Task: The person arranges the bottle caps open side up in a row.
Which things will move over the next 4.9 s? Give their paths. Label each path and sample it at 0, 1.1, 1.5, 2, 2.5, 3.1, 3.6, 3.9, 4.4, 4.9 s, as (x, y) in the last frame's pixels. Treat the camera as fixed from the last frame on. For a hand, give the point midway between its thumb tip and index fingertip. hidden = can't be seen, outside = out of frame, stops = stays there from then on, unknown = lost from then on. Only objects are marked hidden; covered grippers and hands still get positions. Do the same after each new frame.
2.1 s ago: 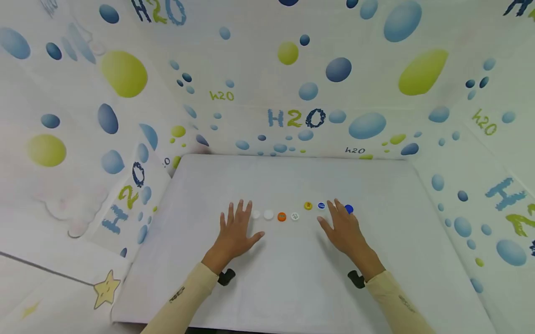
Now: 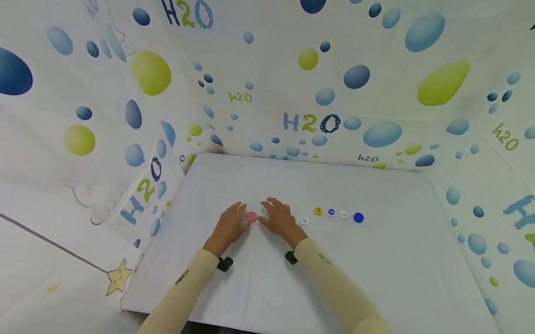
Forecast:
pink bottle cap: (252, 217) (252, 217) (251, 217) (251, 217) (251, 213) (252, 205) (252, 202) (251, 204) (251, 208) (251, 208)
left hand: (240, 215) (242, 218) (243, 217) (243, 217) (242, 214) (244, 207) (247, 206) (245, 206) stops

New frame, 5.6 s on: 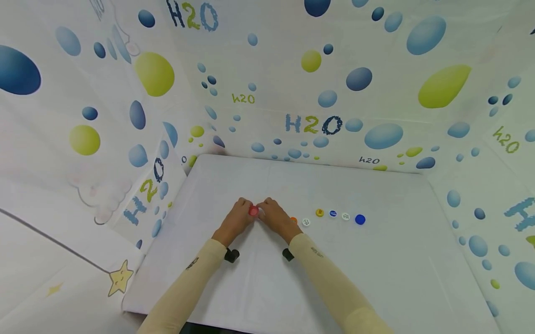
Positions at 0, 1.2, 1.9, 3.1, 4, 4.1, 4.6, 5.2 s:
left hand: (247, 211) (246, 215) (249, 212) (259, 214) stops

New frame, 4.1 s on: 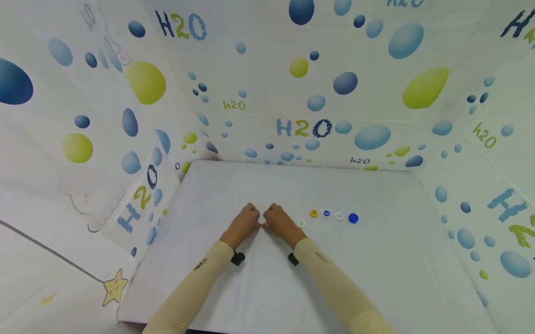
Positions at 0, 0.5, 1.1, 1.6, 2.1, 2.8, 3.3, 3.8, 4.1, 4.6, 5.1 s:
left hand: (253, 222) (253, 222) (254, 218) (256, 213) (256, 212) (256, 214) (255, 216) stops
right hand: (257, 221) (257, 220) (258, 217) (259, 213) (259, 212) (258, 208) (258, 214) (258, 217) stops

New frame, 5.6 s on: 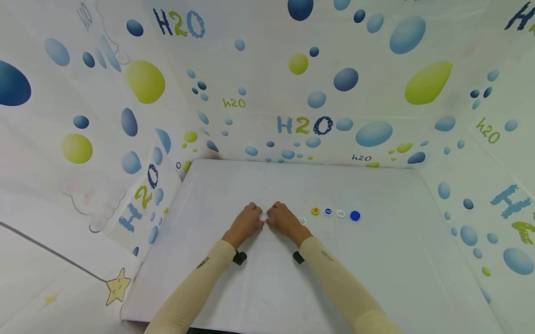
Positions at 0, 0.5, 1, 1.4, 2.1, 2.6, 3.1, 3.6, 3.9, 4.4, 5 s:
left hand: (256, 218) (261, 216) (268, 219) (268, 220) (268, 220) (268, 220) (268, 220) (266, 219) (267, 217) stops
right hand: (260, 217) (264, 216) (271, 215) stops

